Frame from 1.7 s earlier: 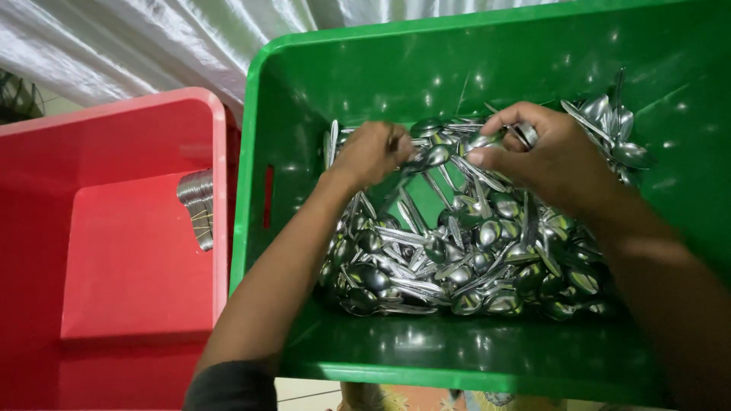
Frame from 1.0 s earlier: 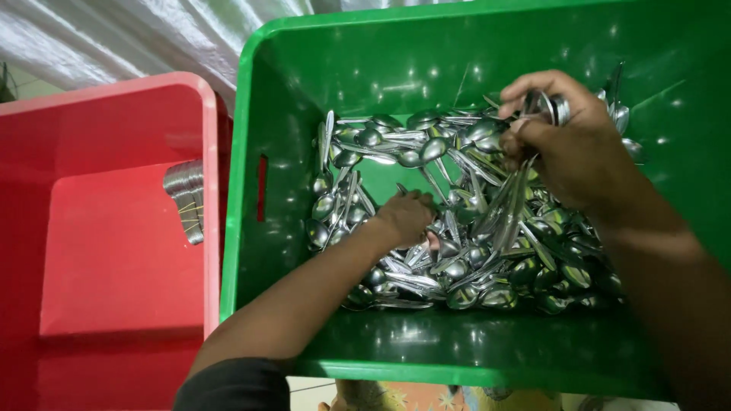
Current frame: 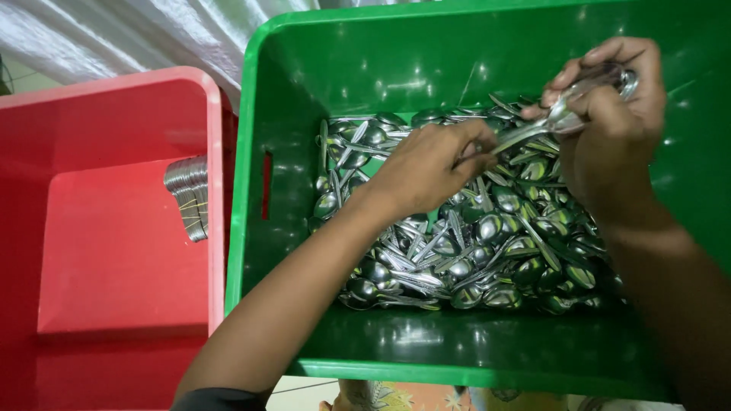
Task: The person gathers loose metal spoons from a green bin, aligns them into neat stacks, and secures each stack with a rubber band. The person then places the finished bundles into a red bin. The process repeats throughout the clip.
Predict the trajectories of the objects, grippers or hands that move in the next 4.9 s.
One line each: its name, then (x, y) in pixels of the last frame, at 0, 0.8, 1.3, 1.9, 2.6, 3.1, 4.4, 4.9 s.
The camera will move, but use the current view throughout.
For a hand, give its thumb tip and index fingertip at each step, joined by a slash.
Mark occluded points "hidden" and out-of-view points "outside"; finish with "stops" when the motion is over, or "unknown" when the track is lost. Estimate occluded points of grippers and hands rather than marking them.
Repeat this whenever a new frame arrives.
stack of metal spoons: (577, 103) (527, 174) (618, 126) (602, 152) (540, 167) (559, 166) (528, 175) (561, 171)
metal spoon: hidden hidden hidden hidden hidden hidden (435, 176) (441, 197)
left hand: (493, 162)/(490, 157) (435, 51)/(437, 37) (476, 206)/(475, 212) (441, 254)/(467, 242) (489, 130)/(486, 136) (388, 192)/(370, 172) (405, 172)/(394, 166) (425, 195)/(407, 191)
right hand: (581, 89)/(598, 52) (559, 95)/(555, 98) (681, 79)/(712, 32) (647, 80)/(664, 53) (499, 143)/(501, 127) (563, 121)/(551, 66) (534, 107)/(531, 93) (551, 103)/(550, 90)

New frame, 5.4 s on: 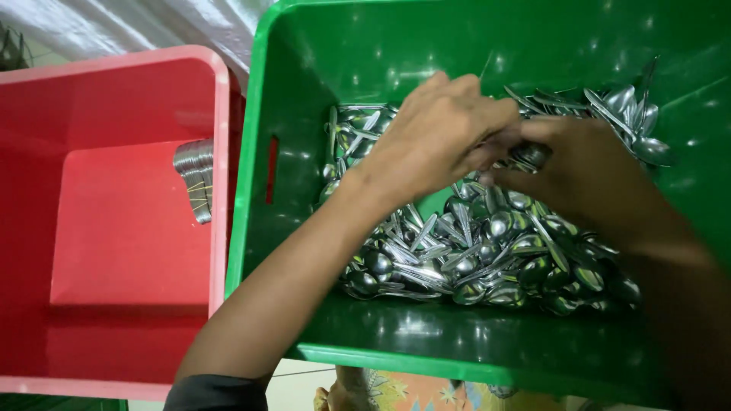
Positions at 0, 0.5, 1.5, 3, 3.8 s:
stack of metal spoons: (531, 160) (517, 203) (527, 188) (536, 173) (567, 178)
metal spoon: (480, 171) (532, 133) hidden hidden hidden
left hand: (496, 143)/(496, 141) (506, 150)/(507, 134) (473, 114)/(478, 120) (486, 136)/(470, 135) (400, 207)/(406, 193)
right hand: (491, 185)/(497, 160) (524, 144)/(520, 135) (498, 160)/(507, 139) (503, 150)/(506, 147) (583, 99)/(588, 86)

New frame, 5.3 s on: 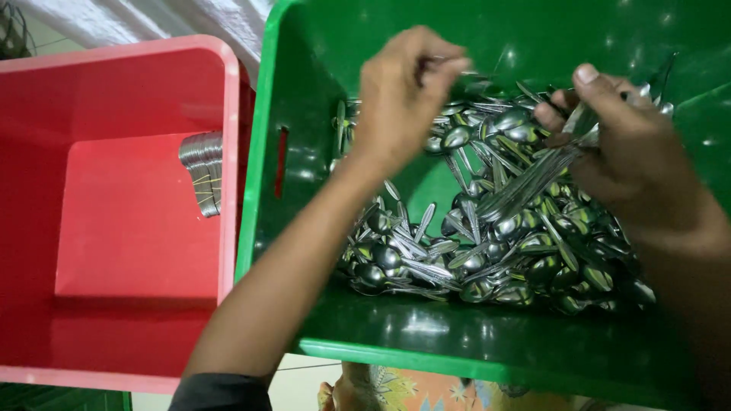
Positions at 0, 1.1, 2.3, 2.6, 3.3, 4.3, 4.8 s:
stack of metal spoons: (551, 160) (607, 147) (564, 185) (548, 176) (541, 206) (597, 161) (547, 171)
metal spoon: hidden hidden hidden (438, 152) (554, 206) hidden hidden
left hand: (462, 68)/(458, 71) (352, 173)/(347, 169) (364, 173)/(362, 166) (418, 121)/(408, 119) (511, 154)/(500, 129) (401, 189)/(398, 189) (467, 201)/(455, 206)
right hand: (579, 94)/(570, 87) (646, 87)/(657, 49) (555, 121)/(560, 109) (508, 162)/(522, 132) (527, 179)/(516, 139) (604, 95)/(615, 68) (525, 125)/(535, 113)

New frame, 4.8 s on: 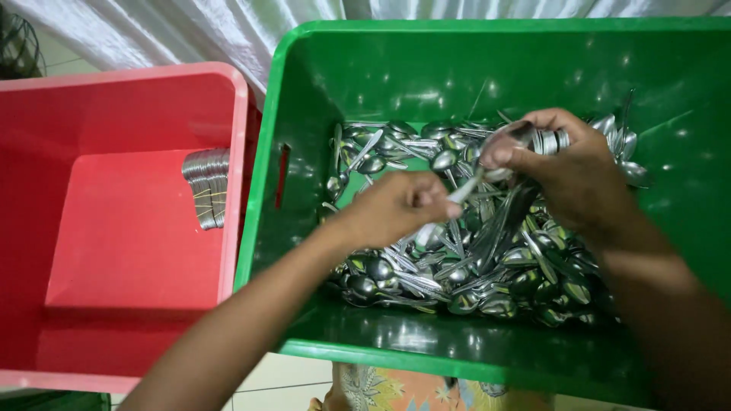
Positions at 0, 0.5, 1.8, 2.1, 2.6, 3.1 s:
stack of metal spoons: (520, 188) (556, 155) (596, 130) (628, 117) (554, 177) (548, 189)
metal spoon: (455, 202) (475, 140) hidden hidden hidden hidden
metal spoon: hidden hidden hidden hidden (503, 138) (520, 197)
left hand: (452, 212)/(441, 217) (464, 175)/(455, 184) (511, 132)/(499, 155) (432, 167)/(438, 140) (488, 127)/(481, 134) (543, 126)/(531, 114)
right hand: (501, 148)/(510, 140) (570, 121)/(575, 111) (607, 104)/(616, 98) (689, 73)/(701, 40) (523, 154)/(536, 128) (546, 153)/(532, 135)

